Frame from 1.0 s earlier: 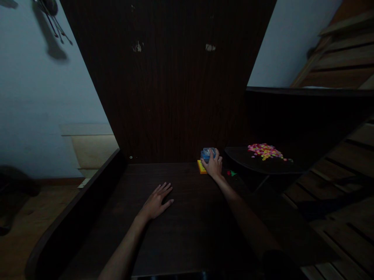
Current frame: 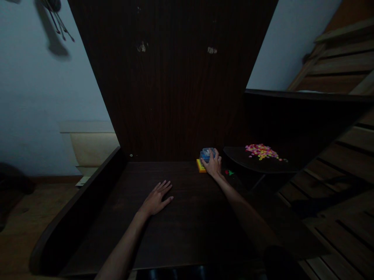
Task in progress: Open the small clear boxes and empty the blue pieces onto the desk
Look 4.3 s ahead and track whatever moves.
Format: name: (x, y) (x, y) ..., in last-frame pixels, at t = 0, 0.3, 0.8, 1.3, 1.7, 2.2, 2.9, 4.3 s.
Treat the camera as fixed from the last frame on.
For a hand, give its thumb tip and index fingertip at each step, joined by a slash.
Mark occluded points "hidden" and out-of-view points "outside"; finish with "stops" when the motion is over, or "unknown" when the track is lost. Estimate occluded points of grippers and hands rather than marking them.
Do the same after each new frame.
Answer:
small clear box with white label: (207, 151) (205, 150) (176, 183) (173, 188) (170, 189) (168, 190) (165, 189) (151, 177)
clear hinged box for blue pieces: (206, 156) (204, 155) (176, 188) (174, 194) stops
left hand: (173, 198)/(173, 186) (173, 198)/(173, 185) (176, 193)/(172, 180) (172, 194)/(170, 181) (172, 195)/(171, 183) (172, 194)/(168, 182) (170, 193)/(165, 181) (153, 185)/(145, 170)
right hand: (202, 159)/(209, 150) (200, 159)/(207, 148) (175, 197)/(174, 179) (176, 201)/(173, 186) (177, 195)/(170, 190) (174, 193)/(170, 188) (171, 193)/(167, 188) (177, 178)/(176, 177)

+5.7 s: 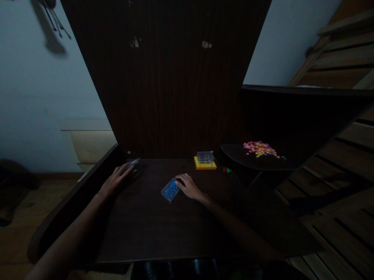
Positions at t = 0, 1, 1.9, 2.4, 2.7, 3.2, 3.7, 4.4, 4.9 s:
small clear box with white label: (132, 166) (123, 167) (118, 169) stops
clear hinged box for blue pieces: (171, 191) (171, 191) (170, 194) (169, 196) (166, 197) (165, 197) (164, 197) (171, 194) (157, 183)
bunch of blue pieces: (171, 191) (171, 191) (170, 195) (167, 198) (165, 198) (163, 197) (163, 198) (170, 194) (160, 188)
left hand: (125, 177)/(133, 168) (127, 171)/(122, 173) (140, 173)/(135, 166) (139, 173)/(137, 164) (139, 174)/(138, 164) (165, 206)/(163, 184) (167, 204)/(163, 186) (167, 204)/(167, 182) (156, 193)/(152, 175)
right hand: (176, 182)/(174, 180) (175, 185)/(174, 179) (174, 203)/(168, 188) (174, 204)/(166, 192) (170, 205)/(166, 192) (168, 207)/(166, 193) (168, 206)/(168, 193) (175, 169)/(174, 175) (177, 168)/(172, 173)

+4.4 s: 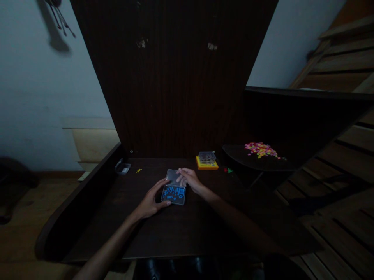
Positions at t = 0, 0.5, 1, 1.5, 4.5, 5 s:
clear hinged box for blue pieces: (174, 193) (161, 182) (129, 164) (135, 165) (143, 159) (143, 159)
bunch of blue pieces: (174, 193) (164, 187) (130, 168) (138, 171) (143, 172) (143, 172)
left hand: (171, 202)/(170, 181) (159, 192)/(155, 174) (128, 174)/(126, 160) (133, 175)/(136, 163) (141, 164)/(140, 167) (137, 166)/(136, 170)
right hand: (178, 169)/(176, 174) (180, 168)/(174, 172) (179, 176)/(174, 181) stops

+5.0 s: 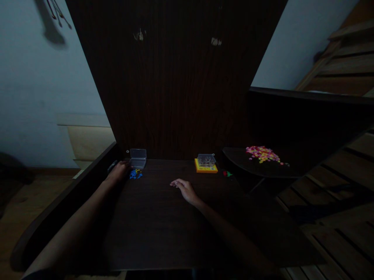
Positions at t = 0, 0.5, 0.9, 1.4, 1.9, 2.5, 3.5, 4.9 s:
clear hinged box for blue pieces: (138, 161) (135, 160) (133, 160) (128, 159) stops
clear box with dark contents: (206, 159) (206, 159) (206, 159) (206, 159) (206, 159) (206, 159) (205, 159) (184, 179)
left hand: (132, 167)/(131, 171) (131, 170)/(136, 165) (138, 165)/(134, 171) (135, 165)/(130, 169) (133, 178)/(131, 172) (145, 174)/(139, 167) (143, 178)/(143, 170) (153, 185)/(158, 176)
right hand: (175, 181)/(171, 185) (175, 181)/(171, 185) (175, 181)/(171, 185) (174, 181)/(170, 185) (174, 181)/(170, 185) (174, 181)/(171, 185) (205, 161)/(203, 154) (187, 186)/(180, 173)

